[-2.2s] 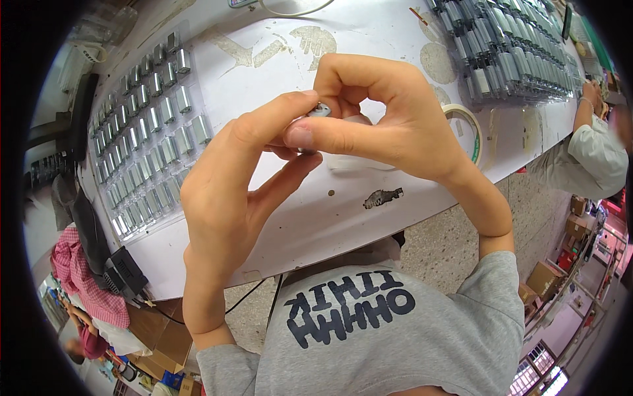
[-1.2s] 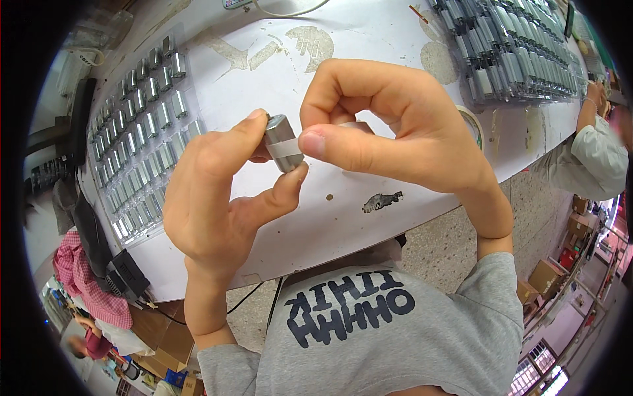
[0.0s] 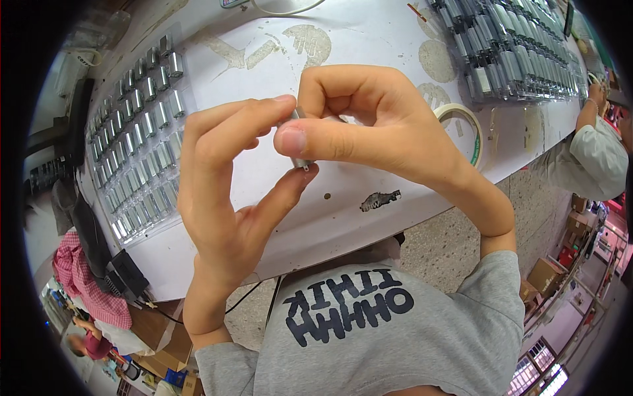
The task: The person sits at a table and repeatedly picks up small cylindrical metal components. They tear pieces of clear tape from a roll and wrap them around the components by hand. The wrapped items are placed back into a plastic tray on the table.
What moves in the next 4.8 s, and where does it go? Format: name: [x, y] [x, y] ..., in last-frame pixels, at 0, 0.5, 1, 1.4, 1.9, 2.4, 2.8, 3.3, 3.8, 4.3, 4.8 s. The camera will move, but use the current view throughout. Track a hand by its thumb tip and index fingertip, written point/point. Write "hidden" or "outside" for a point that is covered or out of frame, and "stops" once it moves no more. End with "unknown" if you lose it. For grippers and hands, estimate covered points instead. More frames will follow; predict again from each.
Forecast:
small silver cylindrical motor: [299, 139] [283, 141] [276, 144] [276, 155] [282, 136] [284, 125] [284, 125] [285, 122] [289, 132] [287, 135] [289, 140]
strip of translucent tape: [344, 120] [295, 137] [292, 139] [288, 146] [289, 138] [288, 123] [292, 122] [285, 125] [324, 121] [305, 131] [302, 137]
roll of tape: [455, 137] [455, 137] [455, 137] [455, 137] [455, 137] [455, 137] [455, 137] [455, 137] [455, 137] [440, 155] [448, 153]
left hand: [297, 169]/[271, 103] [278, 168]/[273, 105] [287, 162]/[267, 115] [284, 186]/[253, 121] [296, 168]/[258, 102] [286, 152]/[269, 97] [290, 156]/[263, 93] [290, 160]/[254, 80] [294, 159]/[281, 105] [304, 171]/[272, 101] [308, 180]/[265, 102]
right hand: [283, 145]/[309, 151] [307, 131]/[317, 135] [310, 144]/[321, 138] [302, 145]/[314, 142] [294, 138]/[289, 149] [298, 126]/[306, 132] [301, 123]/[307, 126] [284, 122]/[288, 147] [292, 148]/[310, 141] [324, 133]/[320, 137] [314, 142]/[317, 139]

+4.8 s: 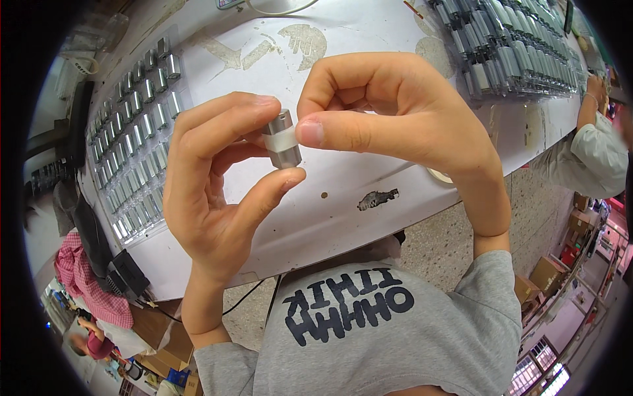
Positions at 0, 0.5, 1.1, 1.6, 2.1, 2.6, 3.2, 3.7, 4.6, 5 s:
small silver cylindrical motor: [282, 140] [279, 135] [271, 135] [297, 155] [256, 120] [208, 111] [102, 111] [108, 107] [108, 105] hidden
strip of translucent tape: [294, 137] [286, 138] [319, 131] [322, 114] [325, 95] [329, 74] [318, 85] [306, 104] [302, 111] [289, 76]
roll of tape: [445, 151] [449, 137] stops
left hand: [302, 179]/[257, 103] [299, 173]/[247, 97] [275, 158]/[249, 106] [295, 168]/[300, 128] [241, 120]/[272, 90] [190, 113]/[213, 63] [110, 107]/[104, 99] [111, 106]/[109, 97] [106, 102]/[110, 93] outside
right hand: [306, 142]/[310, 139] [298, 141]/[303, 138] [295, 156]/[306, 134] [317, 160]/[314, 156] [326, 198]/[314, 186] [331, 84]/[337, 77] [326, 91]/[332, 85] [314, 113]/[324, 103] [309, 119]/[320, 110] [305, 95]/[290, 87]

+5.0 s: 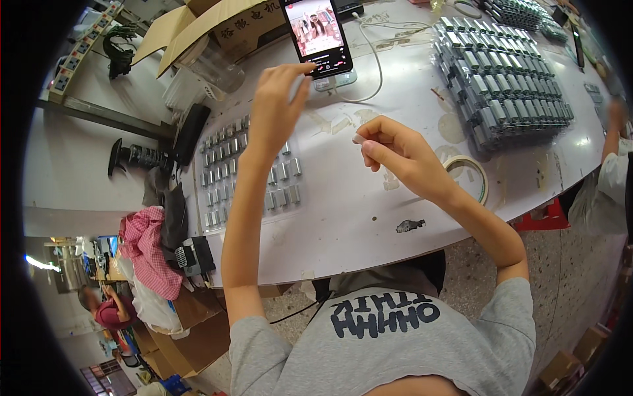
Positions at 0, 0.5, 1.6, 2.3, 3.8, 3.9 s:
small silver cylindrical motor: hidden hidden hidden [233, 123] [328, 138] [333, 137]
strip of translucent tape: [358, 140] [350, 157] [346, 191] [340, 192] [359, 142] [358, 143]
left hand: [304, 81]/[308, 69] [245, 92]/[237, 78] [239, 120]/[236, 116] [240, 126]/[231, 119] [334, 145]/[329, 125] [335, 144]/[329, 125]
right hand: [365, 150]/[358, 145] [361, 162]/[349, 155] [352, 193]/[353, 192] [349, 196]/[349, 193] [367, 142]/[357, 139] [367, 144]/[356, 140]

